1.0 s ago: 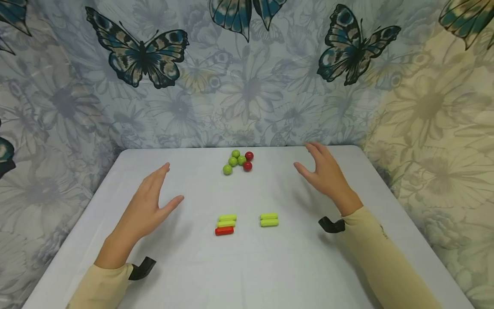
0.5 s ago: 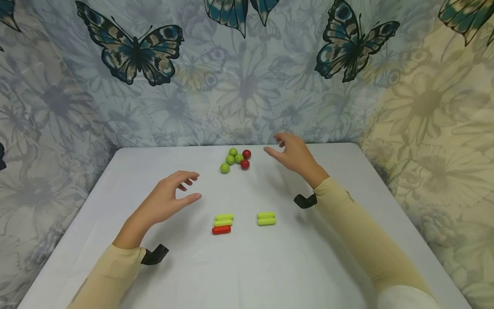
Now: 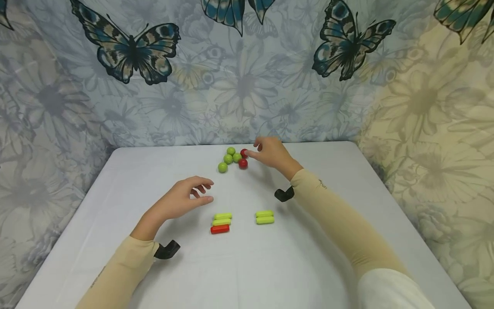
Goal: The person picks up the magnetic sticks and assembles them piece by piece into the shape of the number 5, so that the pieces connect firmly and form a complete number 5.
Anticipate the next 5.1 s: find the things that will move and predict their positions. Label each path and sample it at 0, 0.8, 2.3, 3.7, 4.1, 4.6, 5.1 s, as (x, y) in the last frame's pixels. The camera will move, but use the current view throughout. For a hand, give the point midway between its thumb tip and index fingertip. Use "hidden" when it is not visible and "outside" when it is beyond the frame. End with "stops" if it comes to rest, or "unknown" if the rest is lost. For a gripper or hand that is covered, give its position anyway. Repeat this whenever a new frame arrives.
red magnetic ball: (243, 164) hidden (257, 178) (257, 181) stops
yellow-green magnetic stick: (223, 216) (223, 216) (224, 216) (224, 198) (227, 189) (232, 182) (239, 183)
left hand: (219, 192) (224, 201) (227, 214) (228, 201) (231, 190) (237, 183) (243, 184)
right hand: (257, 151) (249, 164) (262, 179) stops

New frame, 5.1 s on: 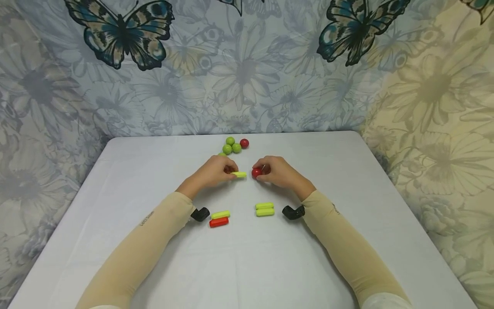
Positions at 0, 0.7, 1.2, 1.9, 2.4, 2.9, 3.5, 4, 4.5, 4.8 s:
green magnetic ball: (222, 155) (222, 155) (222, 155) (222, 155) (222, 155) (222, 158) (224, 158) (223, 156) (222, 163) (224, 167)
left hand: (243, 175) (248, 174) (247, 174) (225, 148) (225, 152) (226, 155) (231, 156) (229, 156) (229, 163) (230, 167)

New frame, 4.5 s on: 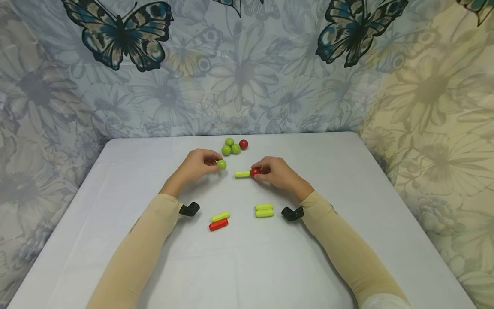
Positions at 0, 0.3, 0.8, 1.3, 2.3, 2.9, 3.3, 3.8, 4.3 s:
green magnetic ball: (222, 165) (223, 168) (225, 173) (227, 173) stops
left hand: (228, 165) (229, 169) (233, 173) stops
right hand: (260, 174) (261, 172) (261, 172) (260, 172) (261, 172) (271, 167) (277, 182) (269, 204) (269, 199)

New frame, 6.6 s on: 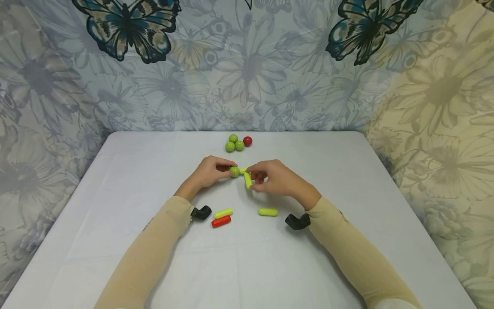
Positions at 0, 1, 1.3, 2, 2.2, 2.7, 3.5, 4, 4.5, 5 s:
yellow-green magnetic stick: (249, 181) (237, 182) stops
right hand: (255, 182) (244, 183) (243, 184) (246, 189) (246, 191) (246, 192) (253, 170) (255, 139) (251, 140) (246, 145)

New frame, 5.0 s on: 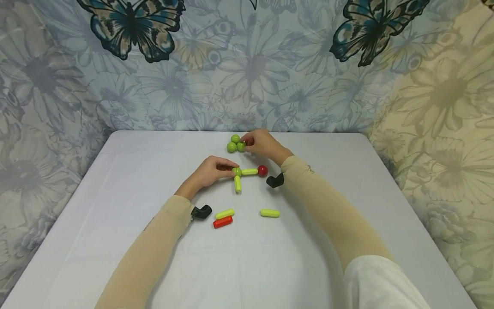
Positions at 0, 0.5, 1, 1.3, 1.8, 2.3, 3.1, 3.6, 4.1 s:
green magnetic ball: (242, 147) (242, 151) (242, 152) (243, 150) (247, 149) (247, 153) (246, 164) (246, 175) (243, 184)
right hand: (248, 145) (248, 150) (248, 151) (250, 149) (253, 149) (253, 152) (254, 165) (254, 176) (251, 186)

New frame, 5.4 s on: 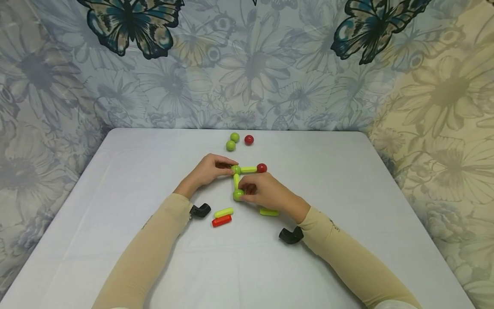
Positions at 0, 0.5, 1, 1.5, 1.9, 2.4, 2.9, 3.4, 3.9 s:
yellow-green magnetic stick: (269, 212) (269, 212) (269, 212) (269, 211) (268, 209) (268, 207) (267, 192) (262, 184) (256, 185)
left hand: (243, 169) (242, 168) (240, 173) (247, 195) (246, 194) stops
right hand: (245, 197) (245, 196) (267, 196) (274, 213) (274, 213) (274, 211) (273, 196) (267, 188) (261, 189)

